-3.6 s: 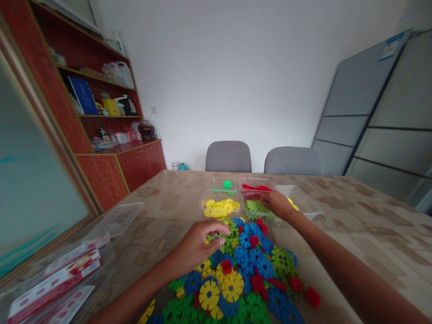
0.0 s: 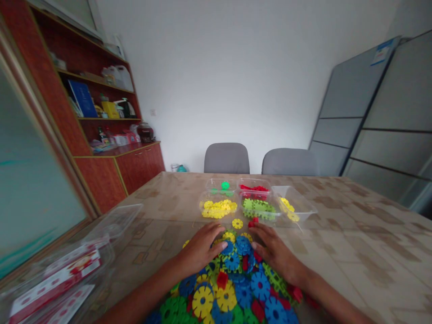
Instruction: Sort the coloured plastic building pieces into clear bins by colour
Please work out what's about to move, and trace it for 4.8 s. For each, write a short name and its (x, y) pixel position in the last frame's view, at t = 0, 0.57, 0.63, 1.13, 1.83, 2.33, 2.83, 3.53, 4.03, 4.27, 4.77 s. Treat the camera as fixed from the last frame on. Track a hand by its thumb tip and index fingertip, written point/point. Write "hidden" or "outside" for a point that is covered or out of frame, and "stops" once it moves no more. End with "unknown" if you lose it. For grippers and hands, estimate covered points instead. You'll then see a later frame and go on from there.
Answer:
clear square plastic bin: (292, 204) (292, 204) (292, 204) (292, 204) (273, 174) (222, 182) (300, 195) (290, 204) stops
bunch of yellow flower discs: (288, 209) (288, 209) (288, 209) (288, 209) (273, 175) (221, 208) stops
bunch of blue flower discs: hidden hidden hidden (283, 256) (283, 256) (283, 256) (283, 256) (284, 255) (287, 259) (291, 253) (281, 268)
left hand: (224, 244)/(226, 232) (228, 243)/(230, 233) (228, 243)/(230, 233) (227, 242)/(230, 234) (221, 241)/(227, 235) (221, 243)/(226, 238) (221, 242)/(226, 238) (224, 249)/(231, 240) (225, 271)/(232, 246) (224, 269)/(232, 249) (207, 268)/(220, 246)
right hand: (253, 242)/(249, 229) (244, 241)/(240, 231) (244, 242)/(239, 233) (262, 215)/(256, 212) (295, 185)/(294, 185) (238, 191)/(234, 189) (309, 199)/(311, 199) (288, 259)/(278, 248) (299, 265)/(289, 255) (292, 255)/(292, 253) outside/(264, 304)

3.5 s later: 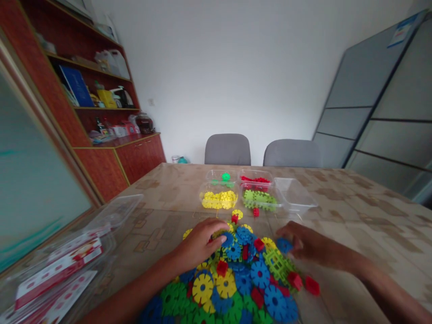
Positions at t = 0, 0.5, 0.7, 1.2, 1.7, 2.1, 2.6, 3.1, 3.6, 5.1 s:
bunch of blue flower discs: (284, 245) (287, 249) (291, 243) (281, 257) (267, 274) (265, 272) (265, 245) (248, 228) (248, 234) (296, 190)
small bunch of blue flower discs: hidden hidden hidden (205, 243) (198, 243) (190, 269) (189, 261) (187, 253) (200, 242) hidden
left hand: (224, 238)/(231, 230) (225, 259)/(232, 235) (224, 257)/(232, 238) (207, 256)/(220, 236) (192, 256)/(204, 241) (177, 289)/(194, 266) unknown
right hand: (288, 249)/(278, 237) (299, 254)/(289, 245) (292, 245)/(292, 243) (289, 320)/(263, 292) (275, 290)/(266, 285) (266, 286)/(258, 273) (262, 248)/(270, 249) (243, 231)/(242, 230) (247, 237)/(244, 231) (296, 184)/(297, 184)

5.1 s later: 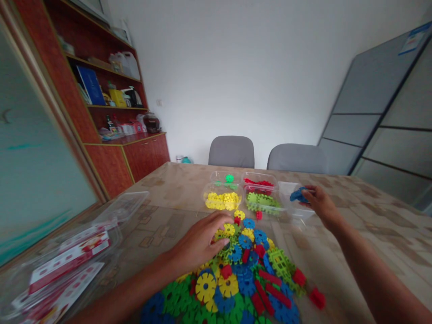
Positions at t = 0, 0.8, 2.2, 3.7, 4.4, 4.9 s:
bunch of blue flower discs: (300, 195) (292, 201) stops
bunch of blue flower discs: hidden hidden (273, 298) outside (271, 316) (273, 313)
few blue flower discs: hidden (161, 315) (161, 315) (178, 295) (219, 288) (214, 301)
left hand: (224, 240)/(235, 226) (218, 234)/(224, 230) (178, 296)/(187, 283) (170, 299)/(183, 292) (212, 274)/(215, 282) (216, 317)/(224, 299)
right hand: (300, 189)/(301, 189) (297, 281)/(275, 256) (271, 308)/(263, 302) outside outside/(256, 309) outside/(256, 305)

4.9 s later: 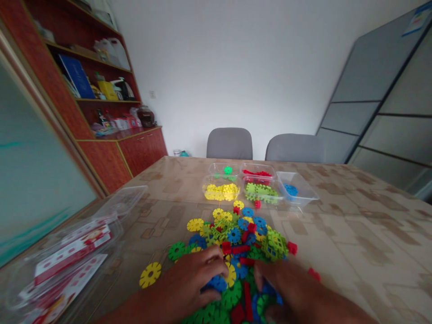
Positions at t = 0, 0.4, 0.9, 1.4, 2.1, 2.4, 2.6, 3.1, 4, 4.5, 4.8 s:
bunch of blue flower discs: (271, 292) (269, 257) (252, 277) (253, 290) (242, 277) (251, 253) (278, 208) (296, 196) stops
few blue flower discs: (216, 283) (217, 263) (228, 279) (231, 284) (237, 278) (247, 255) (274, 210) (294, 193) hidden hidden hidden
bunch of lime green grid pieces: (275, 243) (275, 243) (275, 243) (275, 243) (275, 243) (275, 243) (275, 243) (275, 243) (261, 261) (263, 268) (265, 273)
left hand: (218, 297)/(226, 281) (223, 269)/(223, 267) (223, 285)/(230, 282) (220, 287)/(226, 281) (224, 285)/(226, 276) (219, 260)/(221, 257) (215, 256)/(222, 251) (205, 236)/(211, 234) (205, 257)/(217, 244) (198, 271)/(210, 251) (199, 270)/(212, 251)
right hand: (273, 311)/(256, 285) (259, 269)/(261, 265) (261, 268)/(252, 268) (266, 294)/(251, 281) (248, 295)/(246, 287) (255, 261)/(255, 261) (278, 213)/(276, 210) (308, 184)/(303, 184) (263, 251)/(250, 246) (273, 269)/(257, 254) (274, 232)/(267, 239)

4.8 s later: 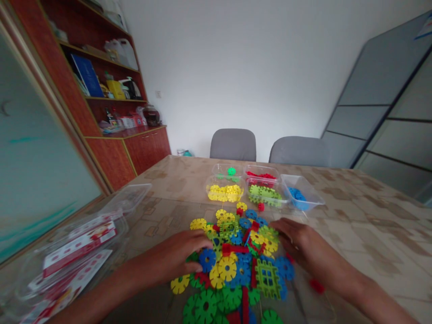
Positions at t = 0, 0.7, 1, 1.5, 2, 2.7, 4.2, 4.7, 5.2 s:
bunch of lime green grid pieces: (268, 277) (273, 283) (271, 278) (285, 264) (285, 253) stops
bunch of lime green grid pieces: (228, 229) (228, 229) (228, 229) (228, 229) (229, 228) (230, 227) (231, 249) (235, 253) (228, 244)
left hand: (201, 270)/(215, 252) (208, 249)/(219, 234) (218, 237)/(227, 216) (223, 259)/(244, 227) outside/(272, 320) (223, 236)/(240, 210) (229, 273)/(243, 237) (235, 267)/(247, 244) (225, 233)/(235, 226)
right hand: (278, 236)/(271, 243) (293, 322)/(257, 254) (289, 305)/(254, 255) (293, 283)/(267, 248) (291, 270)/(271, 240) (296, 267)/(272, 237) (294, 269)/(271, 238) stops

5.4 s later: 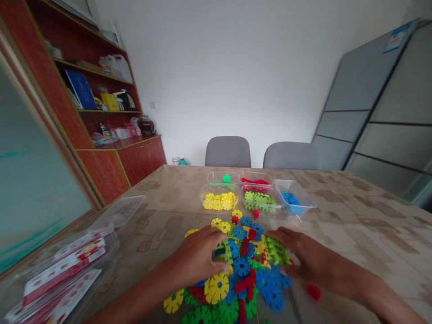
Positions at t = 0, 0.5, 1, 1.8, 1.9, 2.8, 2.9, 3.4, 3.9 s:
bunch of lime green grid pieces: (277, 251) (274, 198) (258, 193) (262, 199) stops
bunch of lime green grid pieces: (222, 255) (226, 252) (225, 250) (231, 230) (238, 212) (255, 199) (256, 199) stops
left hand: (224, 264)/(229, 238) (225, 266)/(236, 234) (223, 264)/(234, 234) (234, 239)/(241, 213) (241, 221)/(246, 199) (251, 203)/(254, 198) (253, 204)/(256, 198) (252, 198)/(255, 200) (254, 198)/(255, 198)
right hand: (286, 268)/(264, 240) (277, 206)/(271, 195) (257, 192)/(255, 187) (276, 194)/(271, 197) unknown

